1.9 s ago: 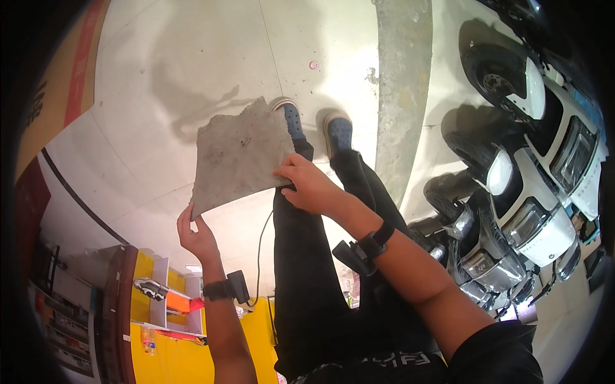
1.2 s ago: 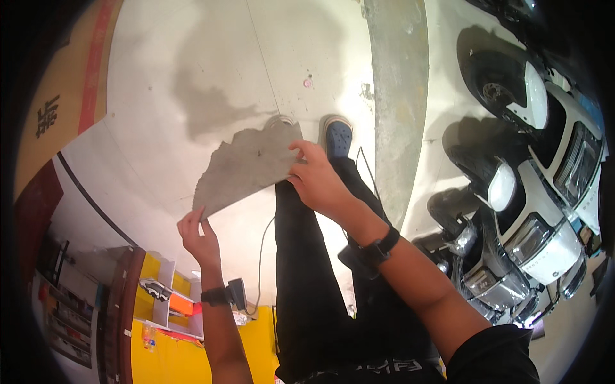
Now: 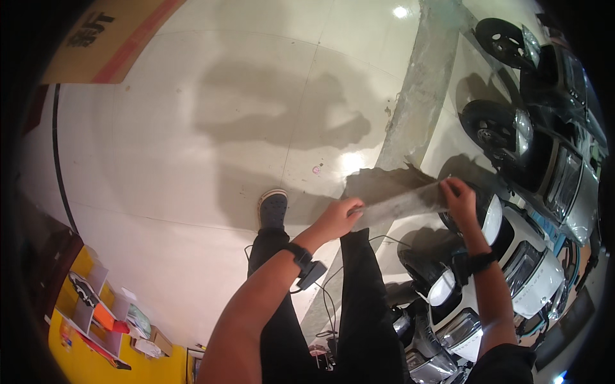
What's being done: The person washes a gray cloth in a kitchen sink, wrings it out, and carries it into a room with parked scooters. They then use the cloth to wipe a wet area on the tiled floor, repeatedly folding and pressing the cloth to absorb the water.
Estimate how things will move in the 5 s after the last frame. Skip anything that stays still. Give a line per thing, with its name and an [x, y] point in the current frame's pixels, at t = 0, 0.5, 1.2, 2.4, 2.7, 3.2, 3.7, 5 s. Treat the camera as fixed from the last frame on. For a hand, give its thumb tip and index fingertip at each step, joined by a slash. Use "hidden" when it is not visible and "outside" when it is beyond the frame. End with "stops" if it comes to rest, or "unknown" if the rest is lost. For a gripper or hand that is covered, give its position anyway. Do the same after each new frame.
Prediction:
gray cloth: [395, 195] [358, 116] [334, 66] [336, 141] [331, 139] [330, 142] [326, 143] [257, 105]
left hand: [360, 212]/[360, 202] [337, 136]/[336, 119] [331, 56]/[332, 41] [327, 112]/[325, 93] [325, 110]/[324, 91] [326, 106]/[323, 88] [324, 109]/[320, 92] [242, 100]/[242, 84]
right hand: [441, 181]/[444, 178] [371, 111]/[378, 97] [343, 60]/[349, 47] [344, 118]/[343, 103] [345, 116]/[344, 101] [344, 112]/[342, 98] [342, 112]/[342, 98] [260, 103]/[264, 86]

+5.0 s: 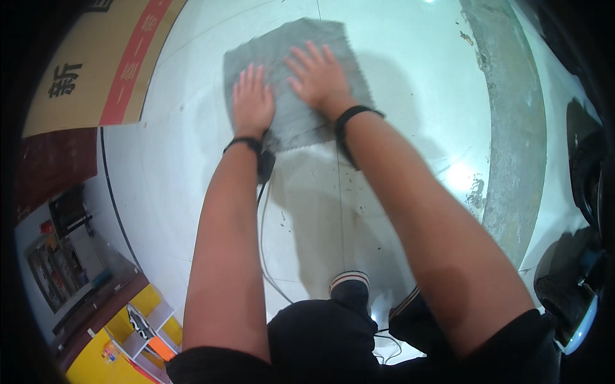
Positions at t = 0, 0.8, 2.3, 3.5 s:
gray cloth: [288, 88] [344, 101] [273, 165] [391, 181]
left hand: [266, 88]/[258, 69] [349, 111]/[318, 95] [262, 176]/[244, 157] [384, 190]/[377, 156]
right hand: [287, 81]/[285, 58] [342, 89]/[320, 82] [273, 173]/[258, 149] [401, 195]/[398, 165]

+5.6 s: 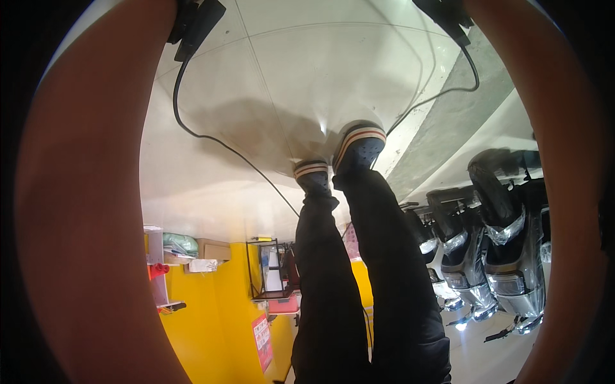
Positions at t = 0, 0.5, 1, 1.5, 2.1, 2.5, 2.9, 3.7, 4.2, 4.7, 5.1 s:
gray cloth: hidden hidden outside outside [217, 9] outside [361, 11] [257, 70] [340, 69] [355, 96] [347, 107]

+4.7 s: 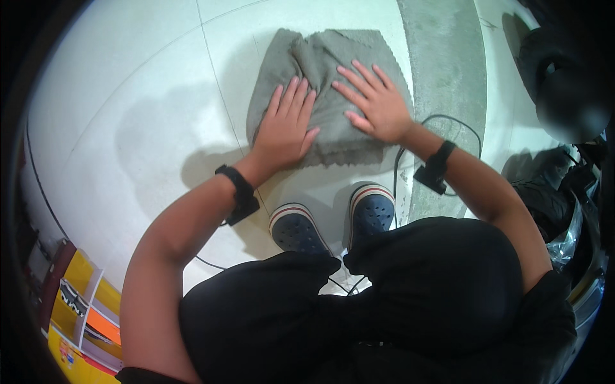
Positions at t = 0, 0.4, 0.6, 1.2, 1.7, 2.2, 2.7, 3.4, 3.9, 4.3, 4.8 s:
gray cloth: [327, 96] [324, 121] [324, 121] [327, 139] [329, 173] [329, 175] [325, 151] [323, 125] [322, 128] [322, 121] [331, 177]
left hand: [316, 131]/[312, 92] [308, 164]/[307, 129] [307, 168]/[308, 132] [305, 155]/[305, 113] [302, 147]/[305, 108] [309, 154]/[314, 120] [304, 151]/[306, 112] [300, 152]/[308, 117] [302, 149]/[310, 116] [299, 134]/[306, 107] [314, 188]/[313, 169]
right hand: [349, 113]/[335, 83] [343, 146]/[328, 117] [344, 146]/[329, 118] [339, 136]/[326, 102] [339, 127]/[326, 98] [345, 131]/[333, 104] [341, 132]/[327, 101] [337, 132]/[321, 106] [337, 133]/[325, 106] [334, 117]/[323, 92] [345, 178]/[336, 157]

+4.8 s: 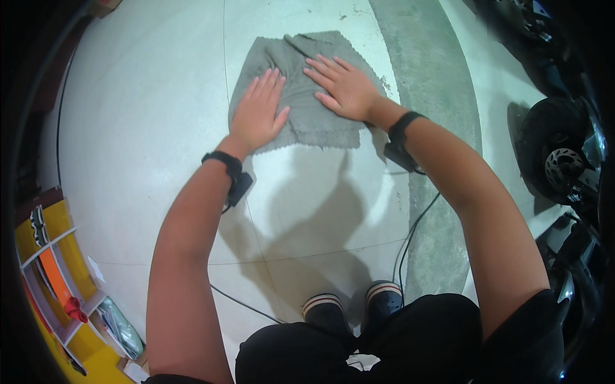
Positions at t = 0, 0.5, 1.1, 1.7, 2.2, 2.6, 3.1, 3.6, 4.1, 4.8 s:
gray cloth: [303, 92] [330, 197] [328, 191] [325, 184] [296, 86] [294, 72] [291, 56] [301, 96] [298, 104] [297, 112]
left hand: [286, 108]/[284, 77] [324, 223]/[320, 190] unknown
right hand: [319, 95]/[308, 69] [350, 215]/[336, 187] unknown

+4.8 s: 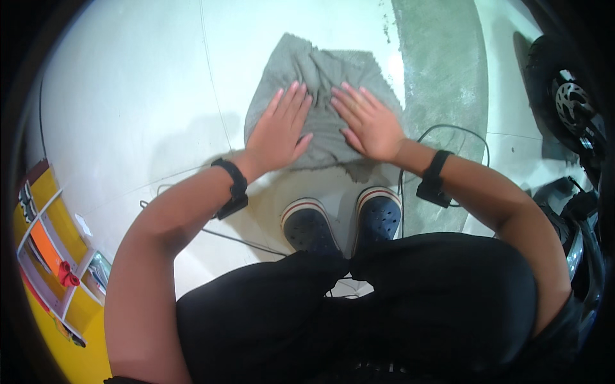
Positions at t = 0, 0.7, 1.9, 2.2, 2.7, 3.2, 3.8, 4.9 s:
gray cloth: [323, 110] [325, 135] [293, 82] [300, 93] [299, 90] [336, 69] [278, 30] hidden
left hand: [310, 135]/[307, 97] [293, 152]/[309, 137] [240, 125]/[253, 112] [248, 137]/[259, 122] [282, 122]/[286, 92] [325, 95]/[340, 64] [256, 51]/[261, 22] [282, 135]/[284, 92]
right hand: [346, 131]/[335, 99] [350, 146]/[337, 132] [355, 77]/[351, 74] [364, 108]/[350, 92] [334, 117]/[311, 95] [360, 112]/[346, 80] [305, 42]/[284, 23] [338, 115]/[309, 96]

